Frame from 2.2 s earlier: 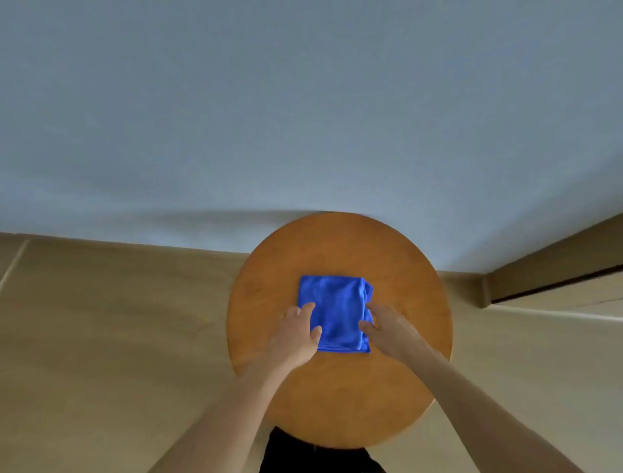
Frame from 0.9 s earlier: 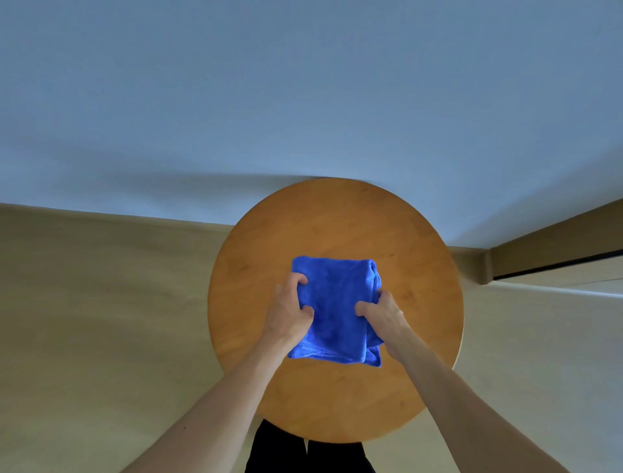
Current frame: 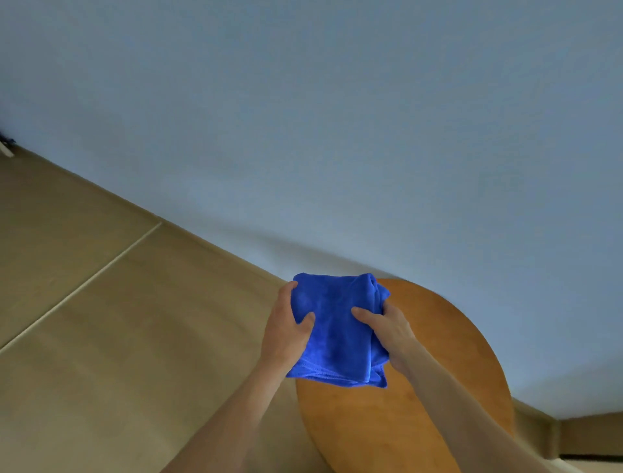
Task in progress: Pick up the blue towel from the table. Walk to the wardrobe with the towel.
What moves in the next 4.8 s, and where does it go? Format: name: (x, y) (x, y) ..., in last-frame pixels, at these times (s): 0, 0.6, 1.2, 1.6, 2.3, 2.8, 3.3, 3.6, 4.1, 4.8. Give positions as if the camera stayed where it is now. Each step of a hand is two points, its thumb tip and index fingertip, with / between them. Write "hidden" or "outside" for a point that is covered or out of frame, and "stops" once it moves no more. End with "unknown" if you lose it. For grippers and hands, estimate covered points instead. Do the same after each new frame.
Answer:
blue towel: (338, 330) (165, 339) (66, 312) (40, 262) outside outside outside outside outside outside
left hand: (310, 313)/(301, 283) (136, 324)/(123, 307) (26, 310)/(14, 308) outside outside outside outside outside outside outside
right hand: (352, 309)/(360, 304) (174, 311)/(187, 306) (66, 277)/(69, 276) (31, 228)/(39, 227) outside outside outside outside outside outside

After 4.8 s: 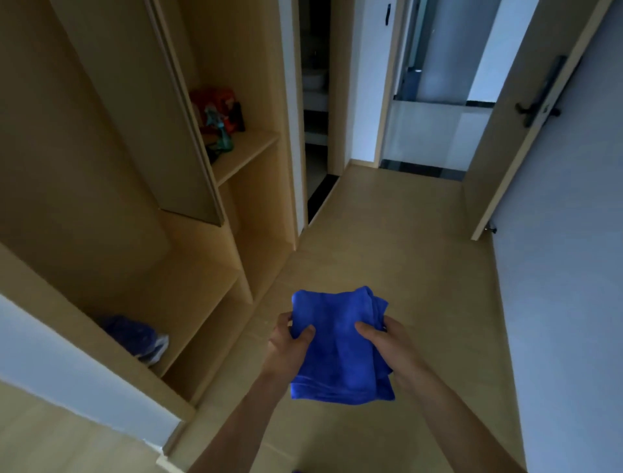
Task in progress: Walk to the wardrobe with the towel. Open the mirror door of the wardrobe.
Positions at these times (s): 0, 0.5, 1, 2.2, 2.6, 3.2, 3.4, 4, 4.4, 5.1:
blue towel: (340, 345) (330, 261) (300, 220) (240, 184) (224, 180) (234, 167) (234, 163) (215, 157) (216, 156) (236, 155)
framed mirror door: (146, 112) (146, 112) (146, 112) (146, 112) (146, 112) (146, 112) (146, 112) (121, 49) (123, 43) (145, 50)
left hand: (308, 324)/(298, 314) (307, 249)/(298, 245) (279, 215)/(271, 212) (214, 183)/(202, 188) (199, 167)/(185, 177) (212, 160)/(204, 163) (210, 158)/(186, 144) (186, 134)/(187, 130) (190, 125)/(181, 120) (210, 124)/(209, 125)
right hand: (355, 323)/(355, 320) (341, 242)/(341, 241) (307, 203)/(305, 203) (235, 160)/(236, 159) (218, 157)/(218, 151) (223, 145)/(217, 141) (220, 142)/(213, 138) (191, 129)/(183, 126) (187, 120)/(181, 121) (207, 123)/(205, 124)

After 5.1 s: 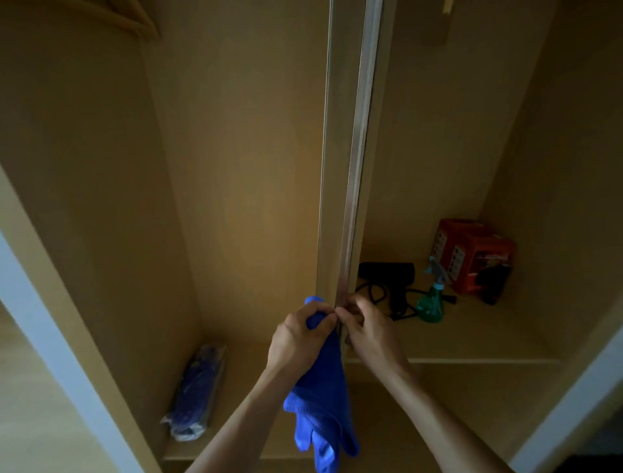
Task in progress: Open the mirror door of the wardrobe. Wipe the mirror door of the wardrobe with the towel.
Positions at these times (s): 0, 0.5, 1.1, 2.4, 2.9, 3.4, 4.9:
blue towel: (322, 390) (352, 442) outside (455, 431) (449, 409) (446, 411) (378, 304)
framed mirror door: (343, 180) (352, 204) (366, 222) (349, 213) (334, 211) (340, 206) (359, 170)
left hand: (332, 312)/(336, 310) (351, 345)/(359, 347) (381, 374)/(393, 378) (444, 347)/(447, 325) (443, 332)/(435, 300) (443, 341)/(437, 309) (348, 244)/(351, 226)
right hand: (338, 306)/(338, 301) (357, 337)/(358, 333) (389, 370)/(381, 360) (440, 325)/(429, 317) (442, 327)/(434, 299) (446, 330)/(438, 306) (401, 255)/(363, 263)

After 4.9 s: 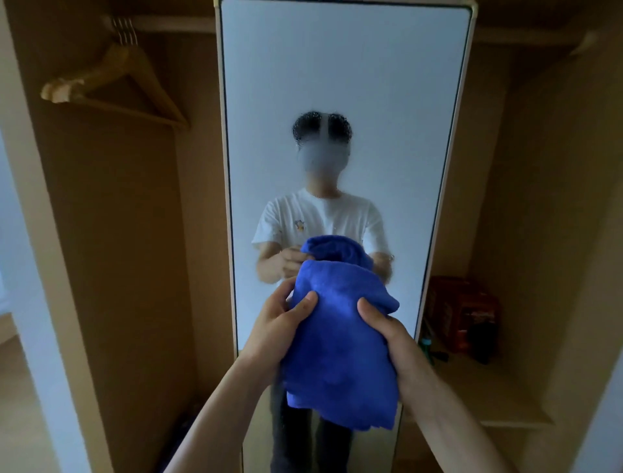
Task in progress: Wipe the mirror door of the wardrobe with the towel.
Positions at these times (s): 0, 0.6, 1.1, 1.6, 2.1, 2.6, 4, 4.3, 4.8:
blue towel: (341, 343) (370, 302) (386, 289) (377, 285) (368, 281) (360, 277) (325, 302) (326, 281) (327, 254)
framed mirror door: (336, 234) (336, 234) (329, 232) (326, 229) (322, 230) (322, 219) stops
left hand: (317, 292)/(321, 278) (282, 257)/(278, 233) (284, 248)/(260, 215) (286, 245)/(262, 210) (294, 244)/(271, 208) (305, 249)/(295, 225) (329, 260)/(315, 238) (321, 225)/(315, 218) (323, 199)/(307, 184)
right hand: (353, 301)/(332, 309) (365, 273)/(363, 254) (387, 264)/(408, 233) unknown

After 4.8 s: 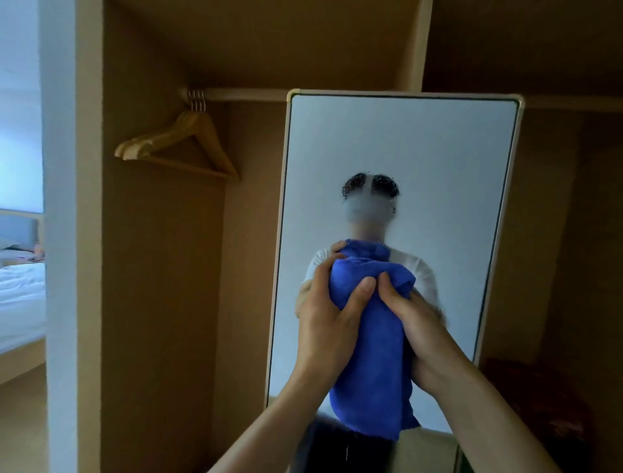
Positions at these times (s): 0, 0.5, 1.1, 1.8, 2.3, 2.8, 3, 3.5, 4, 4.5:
blue towel: (372, 343) (351, 278) (348, 151) (336, 119) (342, 152) (354, 144) (362, 158) (383, 130) (399, 155) (420, 165)
framed mirror door: (385, 283) (385, 283) (360, 215) (362, 214) (364, 211) (367, 218) (369, 224) (379, 221) stops
left hand: (370, 276)/(353, 256) (316, 212)/(316, 203) (303, 169)/(289, 138) (297, 174)/(295, 137) (297, 188)/(289, 147) (302, 188)/(283, 150) (308, 188)/(282, 151) (317, 173)/(286, 153) (329, 155)/(286, 134) (336, 155)/(290, 125)
right hand: (376, 275)/(354, 275) (333, 230)/(330, 213) (330, 140)/(336, 106) (316, 123)/(301, 95) (316, 158)/(301, 135) (337, 139)/(317, 121) (332, 161)/(318, 139) (364, 123)/(343, 96) (373, 135)/(360, 109) (398, 148)/(382, 136)

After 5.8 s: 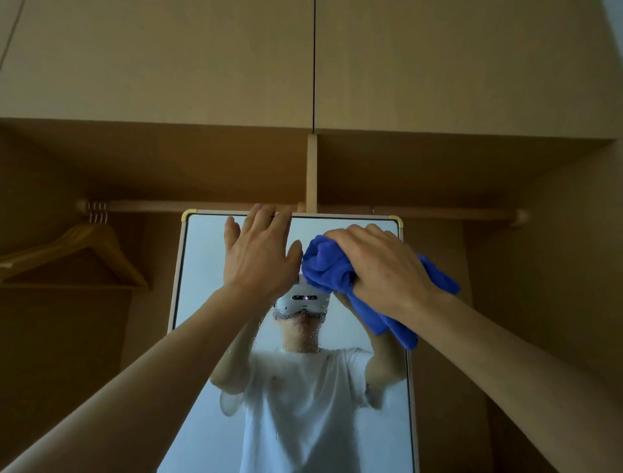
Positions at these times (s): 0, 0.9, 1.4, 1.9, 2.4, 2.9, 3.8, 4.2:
blue towel: (365, 285) (389, 298) (392, 291) (391, 279) (381, 271) (333, 270) (211, 274) (218, 287)
framed mirror door: (290, 343) (290, 348) (291, 352) (287, 353) (287, 349) (288, 349) (293, 353) (284, 371)
left hand: (296, 239)/(288, 210) (303, 239)/(289, 210) (300, 242)/(288, 210) (263, 249)/(249, 208) (231, 264)/(184, 225) (220, 268)/(183, 236) (180, 327)/(178, 283) (161, 332)/(170, 307)
right hand: (341, 262)/(332, 246) (370, 277)/(358, 254) (386, 265)/(390, 243) (385, 248)/(400, 230) (378, 235)/(397, 221) (332, 236)/(351, 224) (200, 246)/(198, 222) (200, 272)/(181, 259)

